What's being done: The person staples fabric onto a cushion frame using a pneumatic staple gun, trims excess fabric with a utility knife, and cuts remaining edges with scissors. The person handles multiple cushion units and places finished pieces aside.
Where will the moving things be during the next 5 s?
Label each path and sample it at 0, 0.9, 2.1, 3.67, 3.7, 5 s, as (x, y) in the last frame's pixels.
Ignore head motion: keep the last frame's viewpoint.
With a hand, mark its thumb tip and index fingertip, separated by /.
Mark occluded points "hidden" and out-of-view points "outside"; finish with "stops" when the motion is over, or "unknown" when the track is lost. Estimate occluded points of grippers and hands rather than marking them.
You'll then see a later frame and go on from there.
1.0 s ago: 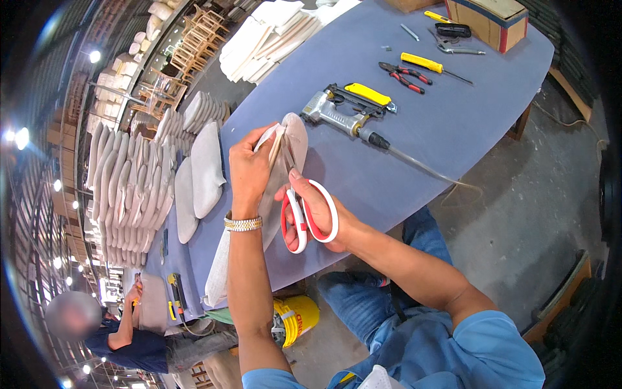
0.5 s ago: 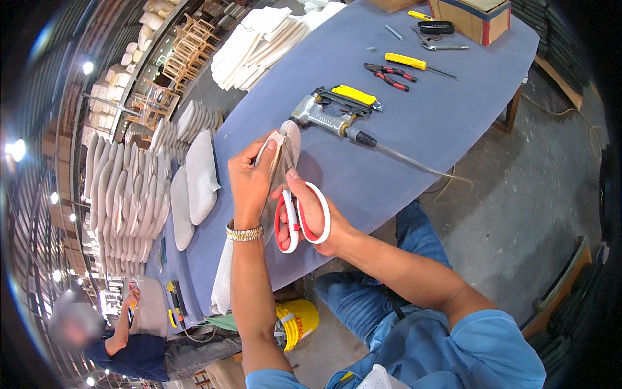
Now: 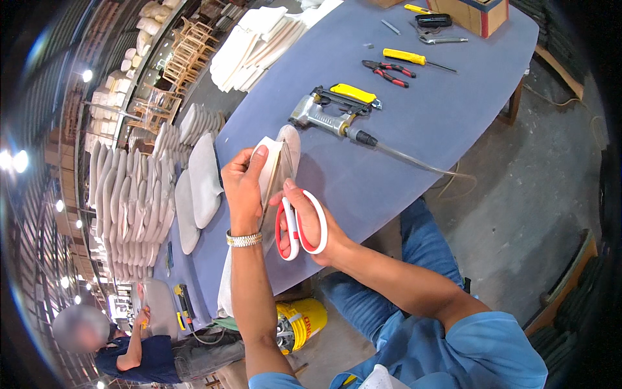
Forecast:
red and white scissors: (294, 208) (286, 205) (290, 205) (417, 109) stops
light grey fabric-covered cushion: (267, 204) (264, 205) (265, 204) (266, 216) (266, 215) (277, 231)
left hand: (263, 148)/(269, 153) (261, 148)/(268, 154) (264, 149)/(268, 156) (275, 134)/(268, 150) (275, 135)/(268, 152) (323, 163)/(318, 157)
right hand: (289, 178)/(272, 204) (283, 175)/(264, 200) (281, 181)/(270, 203) (277, 135)/(298, 134) (279, 136)/(301, 137) (319, 133)/(315, 132)

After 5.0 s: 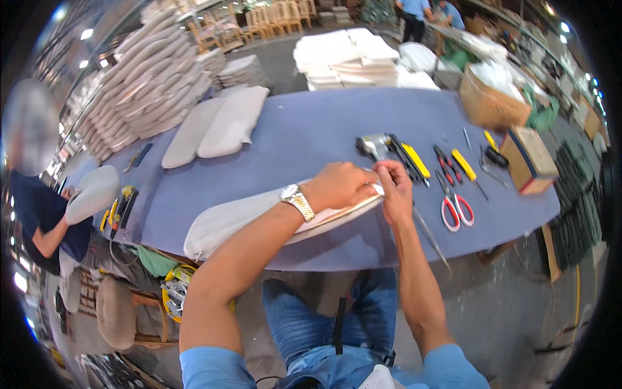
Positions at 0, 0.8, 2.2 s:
light grey fabric-covered cushion: (287, 216) (293, 230) (290, 233)
left hand: (374, 192)/(369, 185) (374, 224)/(380, 207) (384, 253)/(387, 235)
right hand: (380, 169)/(376, 165) (379, 226)/(384, 209) (385, 226)/(390, 206)

